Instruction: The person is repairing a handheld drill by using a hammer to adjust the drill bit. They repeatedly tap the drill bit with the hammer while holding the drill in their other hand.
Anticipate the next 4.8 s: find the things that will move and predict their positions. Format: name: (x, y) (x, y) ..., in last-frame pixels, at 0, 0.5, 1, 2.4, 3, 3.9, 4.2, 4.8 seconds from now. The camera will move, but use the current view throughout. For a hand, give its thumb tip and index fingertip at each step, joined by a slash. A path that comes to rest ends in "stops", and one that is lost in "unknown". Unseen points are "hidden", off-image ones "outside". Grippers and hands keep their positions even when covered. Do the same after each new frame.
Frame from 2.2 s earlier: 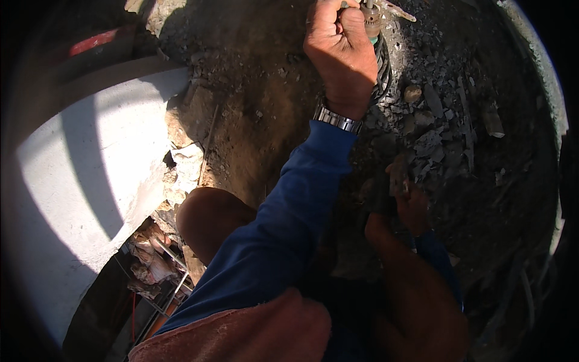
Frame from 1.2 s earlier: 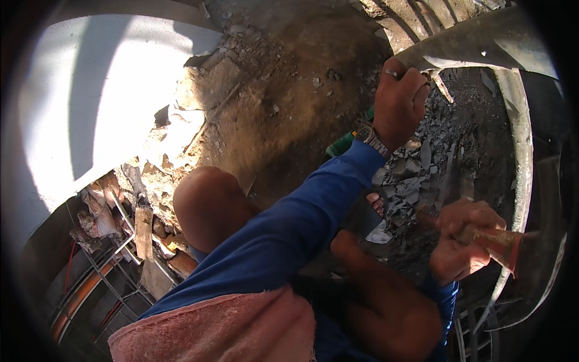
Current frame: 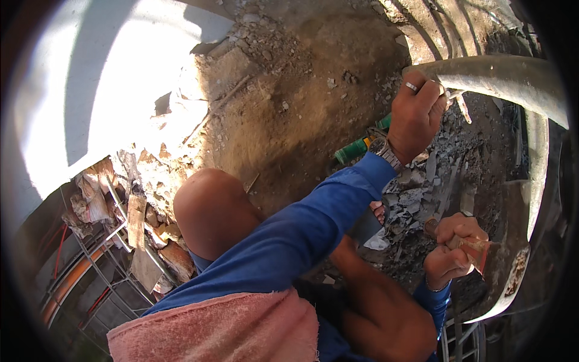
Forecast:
claw hammer with red handle: (479, 252) (434, 229) (433, 224) (431, 220) (492, 207) (486, 188) (475, 274) (422, 220)
steel nail: (455, 94) hidden hidden hidden (441, 85) (453, 88) (456, 96) hidden
right hand: (462, 255)/(454, 222) (420, 237)/(411, 223) (421, 239)/(424, 207) (422, 235)/(412, 215) (479, 225)/(462, 201) (471, 218)/(463, 202) (452, 286)/(452, 240) (406, 240)/(410, 211)

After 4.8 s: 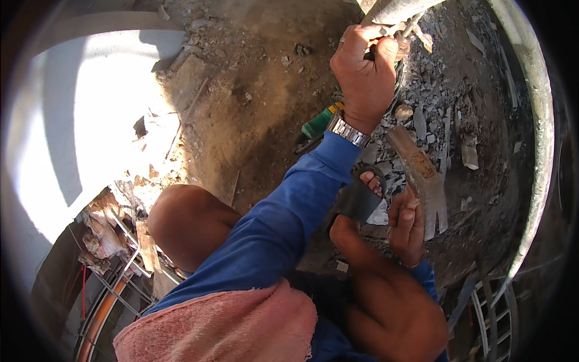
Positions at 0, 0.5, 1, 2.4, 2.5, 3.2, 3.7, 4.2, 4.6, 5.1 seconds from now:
claw hammer with red handle: (419, 186) (446, 169) (460, 99) (397, 185) stops
green electric drill with wrapped cord: (330, 113) (330, 113) (330, 113) (330, 113) (330, 113) (330, 113) (365, 82) (392, 144) (397, 146) (399, 135)
metal drill bit: (412, 24) (412, 24) (412, 24) (412, 24) (412, 24) (412, 24) outside (433, 168) (452, 173) (441, 154)
steel nail: hidden hidden (413, 31) (444, 93) (451, 114) hidden hidden hidden hidden hidden
left hand: (383, 37)/(382, 31) (395, 38)/(391, 36) (407, 50)/(401, 45) (411, 79)/(422, 66) (428, 102)/(440, 90) (387, 89)/(385, 87) (380, 73)/(380, 48) (392, 155)/(410, 124) (396, 153)/(412, 123) (405, 138)/(422, 128)
right hand: (405, 211)/(405, 178) (438, 197)/(428, 162) (461, 150)/(462, 114) (409, 193)/(418, 182) (413, 193)/(423, 179) (393, 206)/(390, 199) (368, 209)/(369, 208) (429, 180)/(441, 163) (439, 168)/(449, 164) (427, 158)/(439, 151)

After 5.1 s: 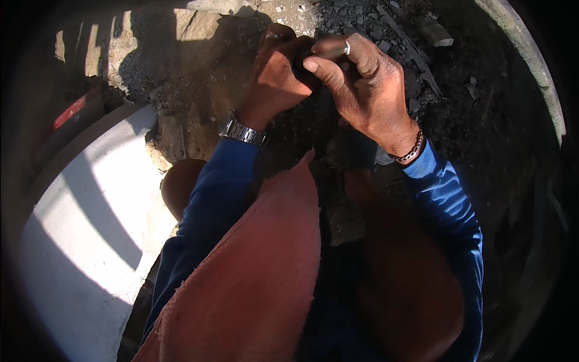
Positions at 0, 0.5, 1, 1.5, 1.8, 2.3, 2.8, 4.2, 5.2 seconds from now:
green electric drill with wrapped cord: (306, 68) (306, 77) (296, 112) (296, 96) (295, 101) (315, 118) (321, 130) (324, 99) (341, 81)
metal drill bit: (331, 52) (171, 42) (168, 59) (165, 77) (163, 89) (194, 72) (210, 65) (300, 72) (361, 62)
left hand: (321, 65)/(326, 45) (273, 37)/(280, 33) (181, 63)/(224, 31) (208, 66)/(243, 53) (233, 74)/(269, 63) (226, 61)/(261, 60) (253, 70)/(288, 71) (329, 81)/(319, 73) (356, 88)/(347, 56)
right hand: (310, 68)/(324, 52) (353, 105)/(343, 101) (374, 143)/(361, 97) (365, 92)/(364, 89) (356, 111)/(350, 101) (382, 118)/(369, 93) (383, 140)/(367, 123) (367, 112)/(379, 102) (339, 84)/(335, 61)

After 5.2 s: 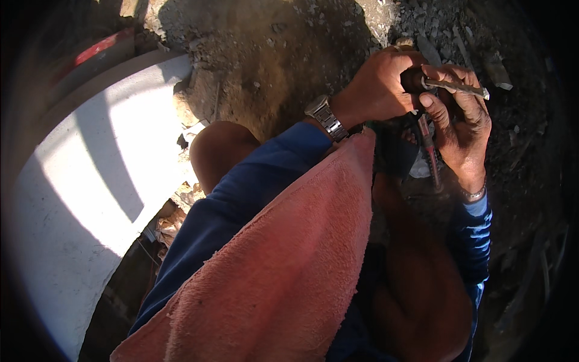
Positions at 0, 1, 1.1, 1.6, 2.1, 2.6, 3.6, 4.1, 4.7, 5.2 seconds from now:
green electric drill with wrapped cord: (412, 89) (408, 102) (405, 103) (399, 89) (389, 76) (392, 57) (387, 47) (391, 53) (377, 56) (379, 59)
metal drill bit: (456, 88) (445, 67) (441, 62) (389, 42) (333, 30) (313, 54) (358, 29) (348, 28) (354, 36) (355, 36)
steel nail: hidden hidden hidden (427, 78) (453, 86) (456, 90) (416, 70) (383, 45) hidden hidden
left hand: (429, 103)/(431, 70) (423, 92)/(427, 72) (417, 86)/(421, 70) (409, 64)/(408, 52) (372, 44)/(364, 38) (379, 56)/(372, 51) (375, 50)/(365, 37) (369, 53)/(368, 39) (370, 52)/(372, 40) (379, 53)/(378, 38)
right hand: (423, 97)/(428, 74) (449, 122)/(448, 105) (451, 116)/(452, 98) (449, 72)/(453, 68) (475, 78)/(475, 76) (468, 81)/(467, 75) (426, 60)/(428, 46) (389, 28)/(395, 20) (370, 28)/(373, 22) (374, 30)/(375, 28)

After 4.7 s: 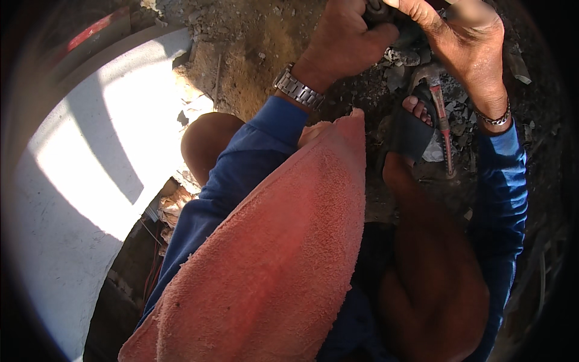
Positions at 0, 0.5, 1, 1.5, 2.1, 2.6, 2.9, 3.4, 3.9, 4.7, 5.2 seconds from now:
claw hammer with red handle: (440, 107) (440, 107) (440, 107) (442, 111) (480, 100) (493, 49) hidden (538, 108) (476, 60) (456, 55) (494, 75)
green electric drill with wrapped cord: (398, 27) (401, 30) (410, 30) (422, 18) (410, 13) (409, 17) (409, 11) (401, 13) (399, 18) (390, 14) (390, 17)
metal drill bit: (374, 5) (375, 4) (371, 4) (388, 4) (389, 5) (400, 19) (407, 16) (388, 10) (356, 7) (354, 3) outside
steel nail: hidden hidden hidden (417, 17) (410, 14) hidden hidden hidden (391, 19) (385, 14) (380, 11)
left hand: (391, 22)/(393, 10) (401, 23)/(400, 9) (414, 12)/(409, 8) (416, 27)/(408, 16) (408, 23)/(400, 18) (415, 32)/(405, 26) (417, 34)/(407, 24) (406, 33)/(399, 26) (399, 26)/(389, 20) (392, 28)/(385, 24) (380, 24)/(372, 22)
right hand: outside outside (399, 7)/(405, 6) (447, 100)/(455, 95) (475, 123)/(476, 114) (517, 102)/(530, 59) unknown

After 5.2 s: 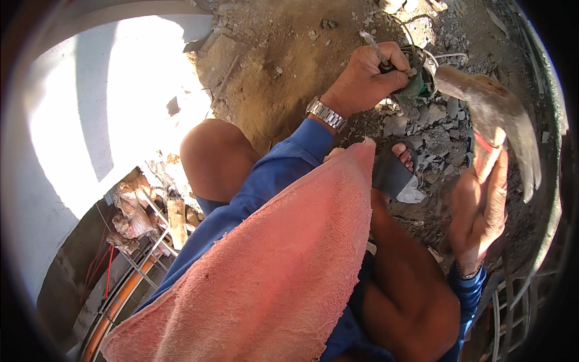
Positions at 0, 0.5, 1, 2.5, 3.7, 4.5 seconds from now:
claw hammer with red handle: (487, 149) (537, 225) (460, 149) (517, 224) hidden hidden
green electric drill with wrapped cord: (416, 80) (411, 76) (409, 72) (421, 173) hidden (373, 313)
metal drill bit: (374, 47) (361, 50) (348, 40) (552, 133) hidden hidden
steel nail: (411, 72) (401, 73) hidden (541, 152) hidden hidden
left hand: (406, 83)/(400, 78) (400, 77)/(396, 73) (391, 62)/(386, 64) (538, 156)/(525, 176) unknown
right hand: (477, 181)/(498, 154) (523, 208)/(519, 201) (443, 173)/(462, 154) (405, 188)/(439, 155) (430, 356)/(458, 339) (353, 320)/(399, 312)

